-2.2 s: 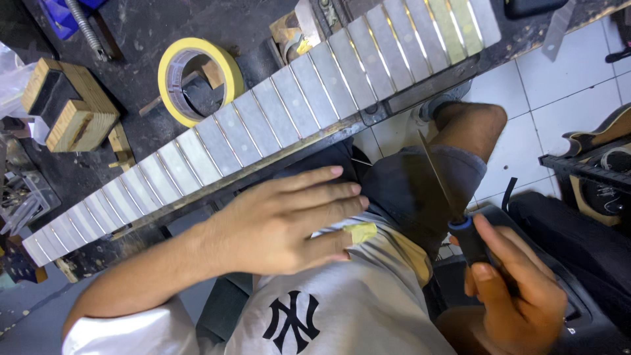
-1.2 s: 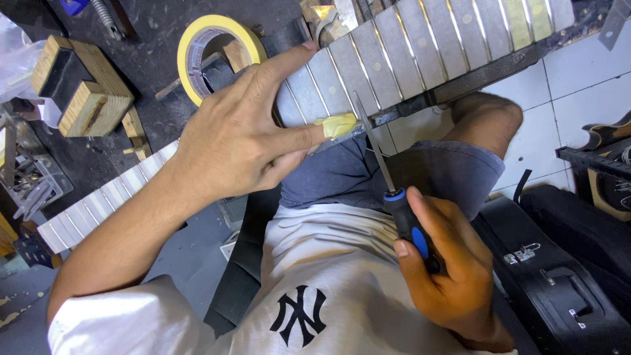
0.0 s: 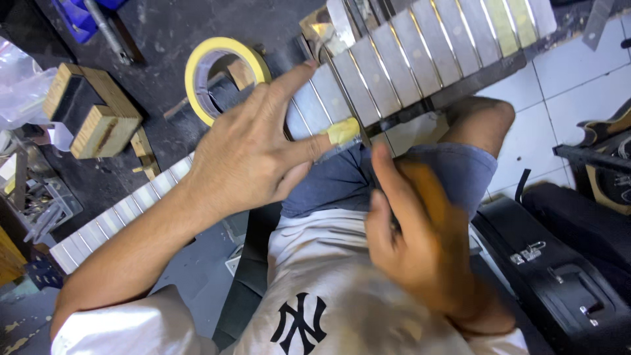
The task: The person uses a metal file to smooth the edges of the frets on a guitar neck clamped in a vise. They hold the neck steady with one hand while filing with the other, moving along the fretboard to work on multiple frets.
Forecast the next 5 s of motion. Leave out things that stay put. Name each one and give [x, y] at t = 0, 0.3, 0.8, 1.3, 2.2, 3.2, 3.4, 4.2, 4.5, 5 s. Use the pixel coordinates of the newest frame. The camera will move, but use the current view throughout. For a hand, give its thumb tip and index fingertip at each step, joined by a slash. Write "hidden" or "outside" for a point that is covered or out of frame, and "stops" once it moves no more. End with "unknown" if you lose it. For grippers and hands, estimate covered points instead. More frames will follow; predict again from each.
metal file with black and blue handle: [369, 146] [372, 161] [363, 134] [361, 134] [363, 134] [380, 165] [395, 197] [367, 146] [360, 136] [363, 130]
left hand: [319, 145]/[346, 127] [323, 147]/[340, 130] [320, 146]/[332, 131] [316, 145]/[332, 118] [316, 145]/[327, 117] [317, 149]/[325, 136] [317, 147]/[321, 143] [321, 149]/[322, 104] [318, 146]/[323, 109] [318, 154]/[323, 137]
right hand: [385, 202]/[382, 159] [393, 215]/[387, 177] [381, 193]/[373, 148] [384, 196]/[376, 149] [382, 195]/[378, 141] [407, 222]/[402, 172] [417, 240]/[415, 192] [385, 211]/[384, 156] [381, 196]/[377, 141] [392, 191]/[387, 134]

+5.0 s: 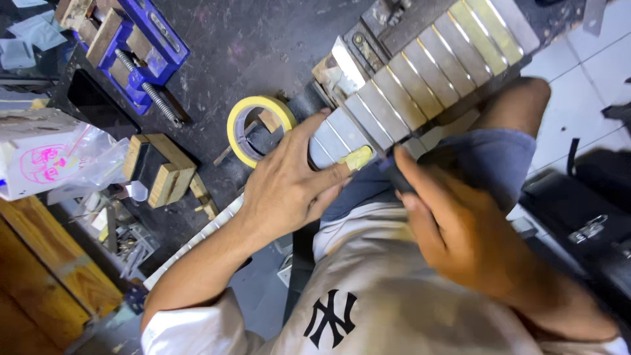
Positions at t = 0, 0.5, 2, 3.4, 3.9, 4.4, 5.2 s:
metal file with black and blue handle: [381, 155] [404, 172] [381, 155] [375, 158] [404, 176] [393, 171] [371, 141]
left hand: [346, 178]/[348, 164] [346, 173]/[349, 175] [351, 173]/[355, 156] [346, 170]/[341, 128] [348, 169]/[345, 157] [346, 172]/[353, 145] [345, 170]/[353, 139]
right hand: [414, 202]/[402, 155] [431, 210]/[413, 164] [418, 221]/[417, 236] [408, 211]/[406, 225] [438, 233]/[426, 244] [424, 232]/[422, 246] [402, 202]/[407, 223]

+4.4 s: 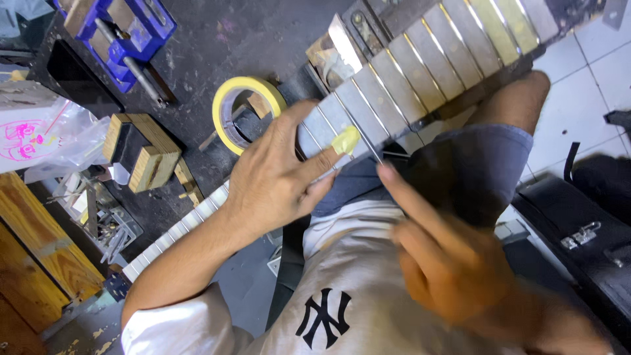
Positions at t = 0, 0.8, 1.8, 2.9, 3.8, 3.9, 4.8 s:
metal file with black and blue handle: [385, 170] [362, 135] [367, 140] [363, 128] [369, 128] [374, 143] [392, 153]
left hand: [334, 168]/[343, 138] [334, 165]/[343, 132] [339, 168]/[334, 131] [337, 167]/[340, 125] [341, 168]/[345, 150] [339, 166]/[345, 149] [338, 165]/[342, 166]
right hand: [414, 236]/[410, 251] [391, 203]/[395, 226] [406, 211]/[403, 236] [395, 208]/[395, 226] [405, 204]/[401, 226] [416, 216]/[406, 236] [425, 211]/[411, 229]

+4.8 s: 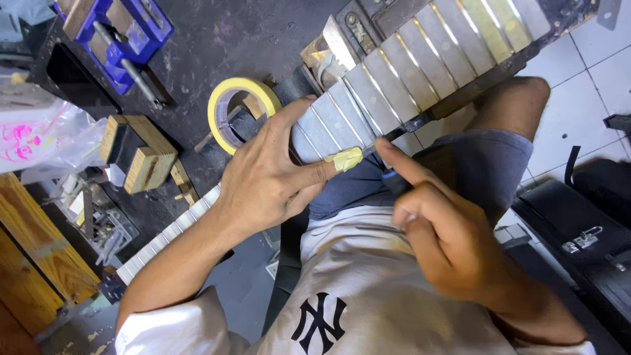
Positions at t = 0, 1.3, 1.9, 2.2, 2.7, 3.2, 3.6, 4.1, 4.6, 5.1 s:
metal file with black and blue handle: [382, 151] [406, 204] [362, 137] [391, 177] [394, 181] [387, 171] [382, 171] [388, 176] [399, 194] [381, 167]
left hand: [330, 164]/[334, 165] [333, 165]/[342, 142] [330, 165]/[329, 122] [332, 164]/[331, 132] [335, 163]/[334, 128] [337, 163]/[333, 122] [335, 166]/[328, 125] [331, 167]/[330, 134] [331, 169]/[334, 141] [333, 169]/[332, 141]
right hand: [414, 210]/[401, 228] [440, 256]/[432, 280] [398, 206]/[393, 229] [423, 235]/[418, 257] [428, 241]/[421, 265] [424, 231]/[421, 259] [411, 232]/[397, 244] [417, 240]/[411, 255] [433, 251]/[435, 284] [418, 229]/[414, 261]

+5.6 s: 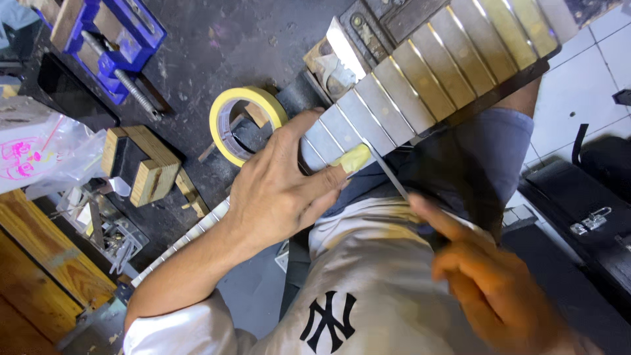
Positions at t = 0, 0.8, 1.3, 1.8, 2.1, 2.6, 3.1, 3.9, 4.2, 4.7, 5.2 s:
metal file with black and blue handle: [412, 203] [391, 180] [415, 206] [409, 201] [396, 170] [390, 171] [408, 181] [382, 168] [406, 194] [395, 174] [475, 190]
left hand: [343, 182]/[343, 156] [344, 178]/[339, 152] [350, 177]/[346, 169] [348, 176]/[345, 165] [344, 176]/[339, 172] [348, 178]/[347, 170] [349, 177]/[341, 175] [345, 174]/[353, 151] [347, 172]/[342, 147] [343, 171]/[355, 145] [348, 176]/[338, 147]
right hand: [448, 266]/[440, 284] [430, 244]/[428, 264] [451, 265]/[443, 281] [437, 252]/[425, 263] [434, 221]/[421, 239] [432, 233]/[425, 252] [443, 235]/[431, 251] [415, 234]/[410, 247] [434, 249]/[420, 258] [431, 239]/[425, 253] [486, 233]/[504, 205]

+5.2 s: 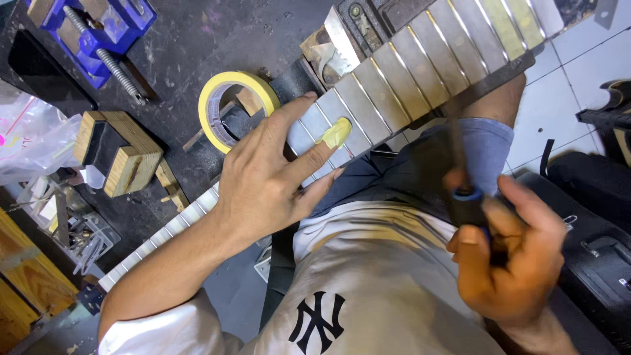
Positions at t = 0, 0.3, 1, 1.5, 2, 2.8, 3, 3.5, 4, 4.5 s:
metal file with black and blue handle: [463, 181] [411, 198] [378, 162] [386, 185] [408, 209] [402, 195] [381, 161] [373, 150] [378, 168] [392, 188]
left hand: [339, 164]/[331, 133] [339, 172]/[329, 160] [330, 170]/[344, 145] [334, 170]/[340, 152] [331, 166]/[345, 149] [334, 169]/[343, 149] [335, 169]/[345, 149] [333, 169]/[342, 148] [334, 171]/[335, 145] [332, 168]/[346, 134]
right hand: [473, 223]/[491, 196] [435, 240]/[434, 201] [399, 207]/[389, 174] [405, 223]/[397, 190] [426, 251]/[422, 218] [417, 237]/[414, 200] [395, 209]/[391, 166] [396, 204]/[386, 160] [404, 223]/[390, 185] [410, 233]/[396, 195]

